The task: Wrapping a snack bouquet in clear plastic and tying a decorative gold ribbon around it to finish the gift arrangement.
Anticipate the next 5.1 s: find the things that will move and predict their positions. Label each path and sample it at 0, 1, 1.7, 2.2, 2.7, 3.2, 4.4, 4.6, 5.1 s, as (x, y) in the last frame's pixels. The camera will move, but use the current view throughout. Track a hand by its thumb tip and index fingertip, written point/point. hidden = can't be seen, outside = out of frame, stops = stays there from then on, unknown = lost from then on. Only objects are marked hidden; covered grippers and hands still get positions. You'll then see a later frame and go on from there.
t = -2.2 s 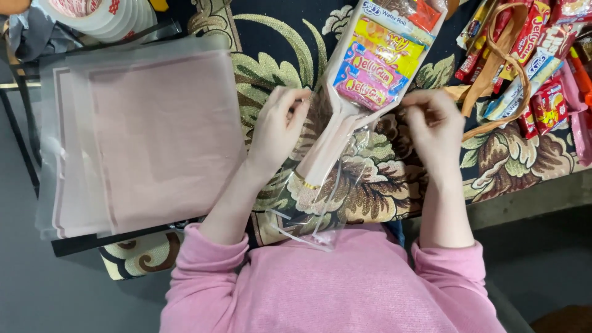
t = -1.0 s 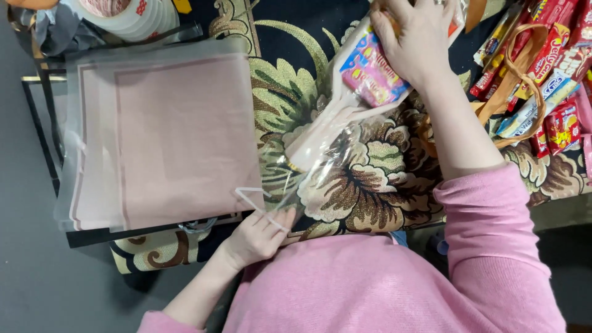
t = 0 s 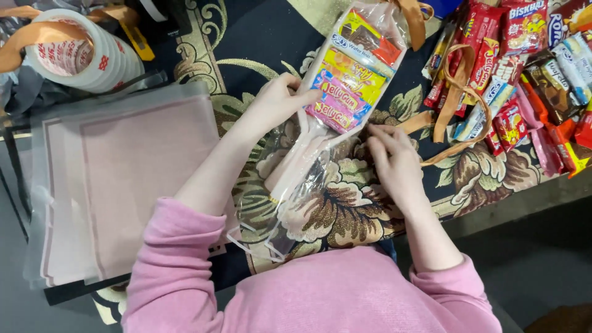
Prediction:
snack bouquet in clear plastic: (353, 72) (401, 72) (367, 77) (367, 77) (367, 77) (367, 77) (367, 77) (367, 77) (332, 81)
gold satin ribbon: (455, 102) (463, 93) (404, 129) (398, 135) (356, 151) (356, 148) (302, 123) (360, 128) (320, 109)
left hand: (326, 96)/(306, 91) (375, 147)/(386, 149) (296, 117)/(297, 122) (287, 120)/(284, 127) (248, 109)/(225, 116) (256, 104)/(251, 99) (320, 79)/(319, 82) (365, 104)/(372, 100) (282, 252)/(286, 250)
right hand: (379, 133)/(377, 121) (429, 94)/(424, 93) (382, 147)/(385, 135) (364, 155)/(372, 153) (408, 168)/(409, 163) (375, 149)/(382, 146) (368, 158)/(368, 130) (348, 127)/(351, 92) (312, 49)/(334, 62)

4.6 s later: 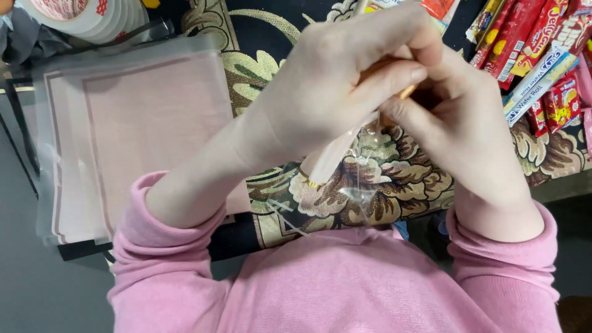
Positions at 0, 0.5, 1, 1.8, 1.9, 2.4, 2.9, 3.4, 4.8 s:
snack bouquet in clear plastic: (388, 7) (348, 45) (346, 26) (367, 20) stops
gold satin ribbon: (396, 97) (347, 71) (360, 59) (379, 65) (374, 67) (377, 63) (383, 39) (374, 67) (330, 95)
left hand: (407, 65)/(419, 58) (291, 232)/(295, 230) (243, 204)/(251, 209) (231, 174)/(237, 162) (255, 157)/(258, 124) (341, 78)/(356, 56) (396, 80)/(379, 94) (372, 78)/(373, 85) (270, 72)/(278, 73)
right hand: (376, 97)/(384, 52) outside/(367, 13) outside (378, 12)/(376, 25) (366, 22)/(361, 32) (363, 21)/(375, 29) outside (391, 109)/(383, 112) (384, 127)/(373, 114)

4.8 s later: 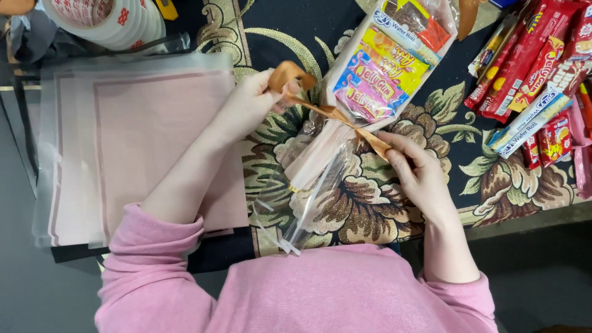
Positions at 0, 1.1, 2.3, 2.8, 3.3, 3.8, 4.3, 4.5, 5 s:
gold satin ribbon: (340, 117) (340, 122) (345, 131) (343, 132) (341, 131) (340, 130) (341, 131) (343, 131) (366, 129)
left hand: (284, 90)/(292, 92) (305, 103)/(313, 108) (323, 122)/(323, 122) (316, 136)/(334, 119) (315, 112)/(325, 116) (308, 104)/(320, 112) (301, 107)/(303, 116) (315, 112)/(318, 128) (352, 113)/(367, 120)
right hand: (390, 152)/(380, 138) (379, 150)/(374, 141) (376, 145)/(371, 144) (338, 154)/(339, 142) (367, 150)/(358, 145) (378, 158)/(368, 156) (392, 159)/(386, 159) (397, 155)/(390, 153) (385, 135)/(379, 122)

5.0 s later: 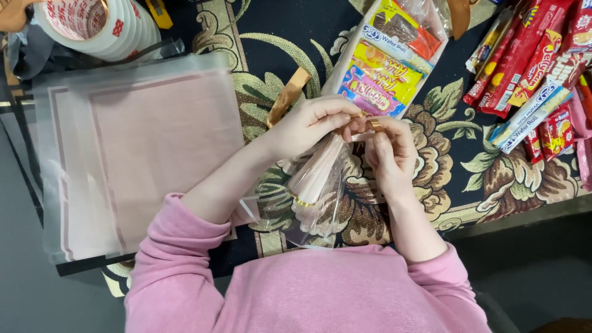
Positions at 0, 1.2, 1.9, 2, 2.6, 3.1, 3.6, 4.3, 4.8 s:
gold satin ribbon: (363, 130) (364, 123) (365, 133) (368, 132) (360, 141) (302, 101) (364, 143) (350, 143) (349, 145)
left hand: (347, 115)/(363, 121) (365, 134)/(371, 130) (363, 126)/(368, 134) (362, 124)/(372, 128) (366, 132)/(374, 126) (360, 147)/(369, 148) (356, 143)/(363, 141) (337, 145)/(337, 141) (332, 137)/(332, 136)
right hand: (382, 135)/(375, 123) (378, 134)/(366, 121) (376, 128)/(377, 123) (383, 129)/(383, 127) (361, 147)/(359, 146) (359, 136)/(359, 127) (376, 144)/(367, 142) (388, 159)/(388, 153) (375, 167)/(374, 166)

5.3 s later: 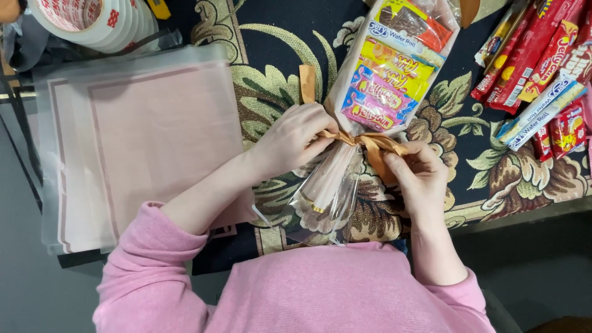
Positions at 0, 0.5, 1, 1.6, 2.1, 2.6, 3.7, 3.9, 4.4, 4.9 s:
snack bouquet in clear plastic: (394, 65) (394, 65) (394, 65) (394, 65) (394, 65) (394, 65) (412, 66) (413, 61) (379, 95) (372, 109)
gold satin ribbon: (354, 140) (353, 139) (355, 141) (356, 141) (354, 141) (353, 141) (365, 143) (368, 144) (355, 169) (356, 179)
left hand: (334, 138)/(334, 134) (330, 136)/(337, 135) (329, 131)/(330, 130) (329, 132)/(328, 130) (325, 126)/(322, 129) (307, 114)/(319, 125) (366, 55)/(361, 56) (360, 33)/(353, 38) (334, 28)/outside (326, 22)/(338, 10)
right hand: (392, 153)/(395, 151) (392, 124)/(401, 114) (393, 158)/(398, 155) (406, 161)/(408, 156) (413, 168)/(410, 168) (416, 169)/(414, 173) (466, 54)/(457, 46) (468, 36)/outside (427, 66)/(435, 21) (414, 68)/(413, 25)

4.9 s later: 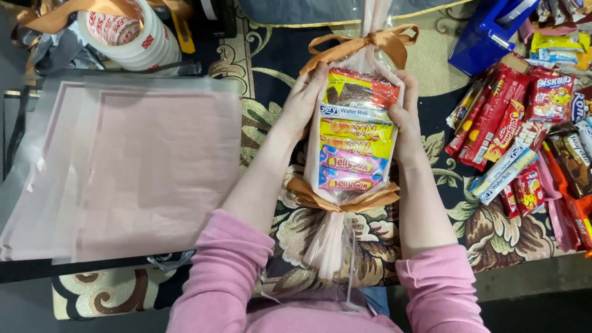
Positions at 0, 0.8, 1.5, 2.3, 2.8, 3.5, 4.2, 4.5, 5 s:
snack bouquet in clear plastic: (356, 135) (363, 125) (359, 70) (360, 64) (369, 76) (356, 46) (378, 48) (324, 22) (334, 33)
gold satin ribbon: (339, 207) (340, 198) (337, 152) (344, 147) (343, 147) (402, 126) (464, 86) (422, 52) (425, 77)
left hand: (323, 67)/(333, 64) (332, 71)/(343, 68) (307, 62)/(330, 62) (313, 61)/(325, 53) (329, 69)/(339, 70) (302, 65)/(317, 47) (333, 95)/(345, 64) (293, 67)/(307, 42) (296, 71)/(307, 46)
right hand: (392, 108)/(392, 79) (408, 90)/(404, 74) (365, 147)/(395, 84) (360, 144)/(355, 129) (348, 143)/(350, 136) (453, 86)/(427, 66) (432, 106)/(433, 88) (454, 97)/(468, 88) (453, 101)/(487, 74)

